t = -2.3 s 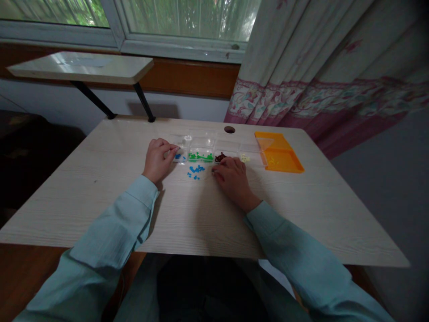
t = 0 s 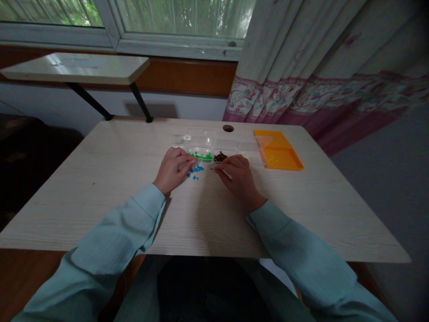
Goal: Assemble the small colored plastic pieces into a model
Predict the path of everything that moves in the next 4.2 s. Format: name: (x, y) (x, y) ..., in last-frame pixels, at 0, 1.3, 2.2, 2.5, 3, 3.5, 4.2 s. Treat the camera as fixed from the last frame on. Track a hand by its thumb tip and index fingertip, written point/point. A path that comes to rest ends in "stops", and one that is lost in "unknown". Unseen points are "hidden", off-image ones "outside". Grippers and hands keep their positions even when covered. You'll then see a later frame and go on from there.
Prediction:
thin wooden pick: (225, 173) (237, 168) (240, 172) (240, 172) (241, 171) (240, 166) (223, 178)
small blue plastic bead: (211, 168) (201, 167) (182, 151) (178, 149) hidden hidden hidden
small blue plastic bead: hidden (231, 173) (231, 173) (230, 172) (231, 171) (227, 162) (208, 173)
left hand: (194, 162)/(196, 160) (201, 167)/(200, 169) (181, 152)/(180, 154) (177, 150)/(176, 152) (174, 149)/(175, 150) (182, 153)/(183, 152) (205, 175)/(208, 173)
right hand: (216, 170)/(215, 170) (228, 164)/(224, 163) (234, 173)/(232, 173) (234, 172)/(232, 172) (236, 171)/(233, 172) (232, 164)/(231, 164) (213, 176)/(212, 175)

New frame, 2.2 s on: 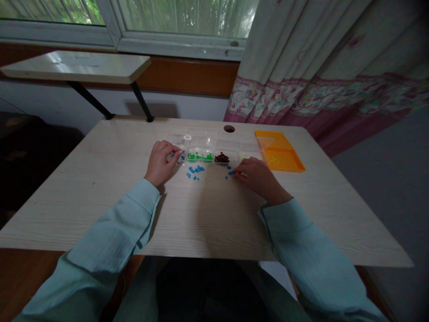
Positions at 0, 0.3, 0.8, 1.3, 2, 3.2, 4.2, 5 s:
thin wooden pick: (241, 174) (241, 173) (242, 172) (241, 167) (224, 179) (229, 174) (243, 169) (238, 170)
small blue plastic bead: (232, 174) (231, 173) (232, 172) (228, 164) (209, 174) (188, 153) hidden hidden
left hand: (181, 152)/(180, 154) (178, 151)/(177, 152) (175, 150)/(175, 150) (182, 154)/(184, 153) (206, 176)/(209, 173) (186, 155)/(186, 153) (176, 152)/(174, 151) (176, 152)/(174, 151)
right hand: (235, 174)/(232, 174) (235, 173)/(233, 173) (236, 172)/(234, 173) (233, 165)/(232, 165) (214, 177)/(213, 176) (220, 171)/(218, 167) (238, 167)/(235, 166) (233, 169)/(232, 170)

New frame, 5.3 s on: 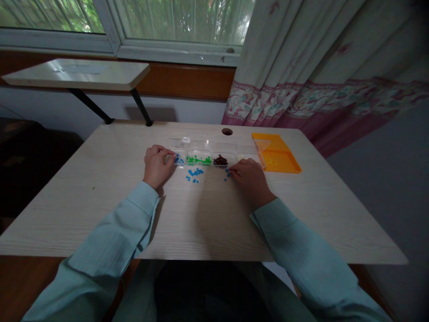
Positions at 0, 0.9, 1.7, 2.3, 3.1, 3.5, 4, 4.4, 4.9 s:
small blue plastic bead: (227, 170) (225, 167) (208, 178) (206, 177) (180, 152) (174, 150) hidden hidden hidden
left hand: (175, 156)/(174, 155) (175, 155)/(176, 153) (204, 179)/(206, 177) (206, 179)/(205, 177) (179, 154)/(179, 153) (171, 150)/(171, 151) stops
right hand: (230, 171)/(230, 171) (229, 168)/(228, 168) (212, 181)/(210, 181) (212, 182)/(209, 182) (231, 173)/(229, 173) (233, 174)/(229, 173) (233, 173)/(231, 175) (233, 171)/(231, 173) (232, 169)/(231, 170)

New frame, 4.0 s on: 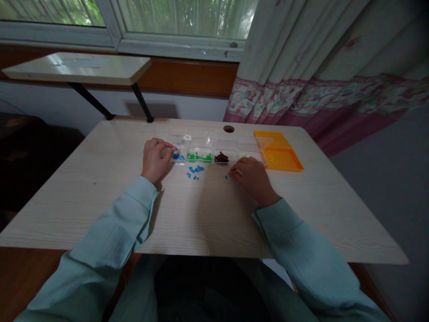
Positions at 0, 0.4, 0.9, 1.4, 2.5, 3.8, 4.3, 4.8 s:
thin wooden pick: (238, 172) (238, 170) (239, 168) (235, 167) (220, 178) (222, 180) (234, 173) (234, 176)
small blue plastic bead: (229, 173) (229, 170) (228, 166) (222, 163) (210, 174) (209, 173) (188, 153) (176, 146)
left hand: (174, 149)/(172, 148) (174, 151)/(173, 150) (173, 150)/(173, 149) (182, 153)/(182, 151) (207, 174)/(209, 177) (208, 176)/(209, 175) (187, 156)/(187, 155) (174, 148)/(174, 148)
right hand: (234, 170)/(232, 173) (233, 168)/(232, 171) (233, 166)/(232, 167) (228, 165)/(226, 164) (215, 179)/(211, 178) (215, 178)/(211, 173) (226, 169)/(222, 166) (230, 174)/(228, 175)

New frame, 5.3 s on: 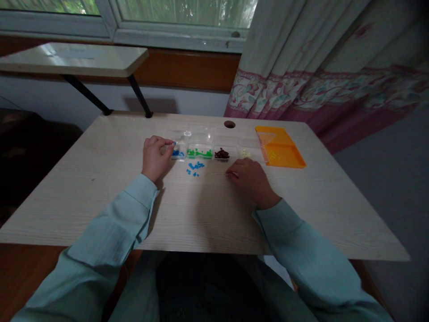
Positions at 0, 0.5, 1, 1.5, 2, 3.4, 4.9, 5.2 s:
thin wooden pick: (234, 174) (234, 174) (234, 173) (229, 172) (223, 178) (224, 175) (206, 178) (206, 178)
small blue plastic bead: (227, 174) (227, 175) (225, 172) (216, 168) (209, 173) (184, 144) hidden hidden
left hand: (173, 144)/(173, 144) (171, 145)/(173, 142) (186, 152)/(188, 149) (206, 170)/(209, 167) (209, 174)/(210, 178) (182, 146)/(184, 147) (176, 144)/(178, 142) (179, 146)/(182, 145)
right hand: (230, 173)/(228, 174) (231, 172)/(229, 174) (229, 170)/(228, 172) (220, 169)/(218, 170) (214, 175)/(212, 176) (214, 173)/(212, 169) (201, 177)/(201, 176) (201, 177)/(201, 178)

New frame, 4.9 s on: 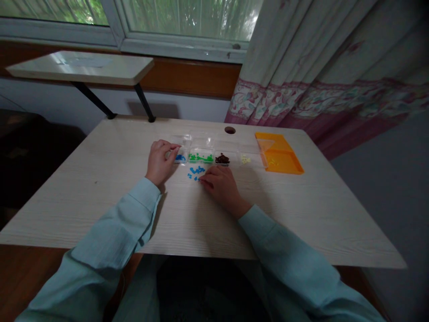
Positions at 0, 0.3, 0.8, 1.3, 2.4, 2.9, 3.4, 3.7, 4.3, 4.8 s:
thin wooden pick: (207, 182) (206, 182) (209, 182) (208, 182) (205, 181) (203, 183) (217, 168) (216, 174) (212, 177) (216, 169)
small blue plastic bead: (198, 180) (198, 180) (198, 180) (198, 180) (197, 179) (195, 179) (208, 166) (208, 165) (205, 170) (177, 150)
left hand: (178, 149)/(180, 147) (181, 151)/(184, 150) (194, 163)/(197, 160) (194, 166)/(198, 164) (193, 164)/(196, 162) (191, 163)/(194, 161) (195, 165)/(199, 160) (204, 172)/(207, 163) (204, 172)/(206, 168) (177, 151)/(177, 150)
right hand: (202, 182)/(201, 181) (202, 181)/(202, 182) (204, 179)/(203, 180) (202, 180)/(201, 180) (199, 181)/(198, 181) (197, 182)/(195, 182) (210, 167)/(209, 169) (213, 168)/(211, 170) (208, 171)/(207, 173) (210, 168)/(206, 168)

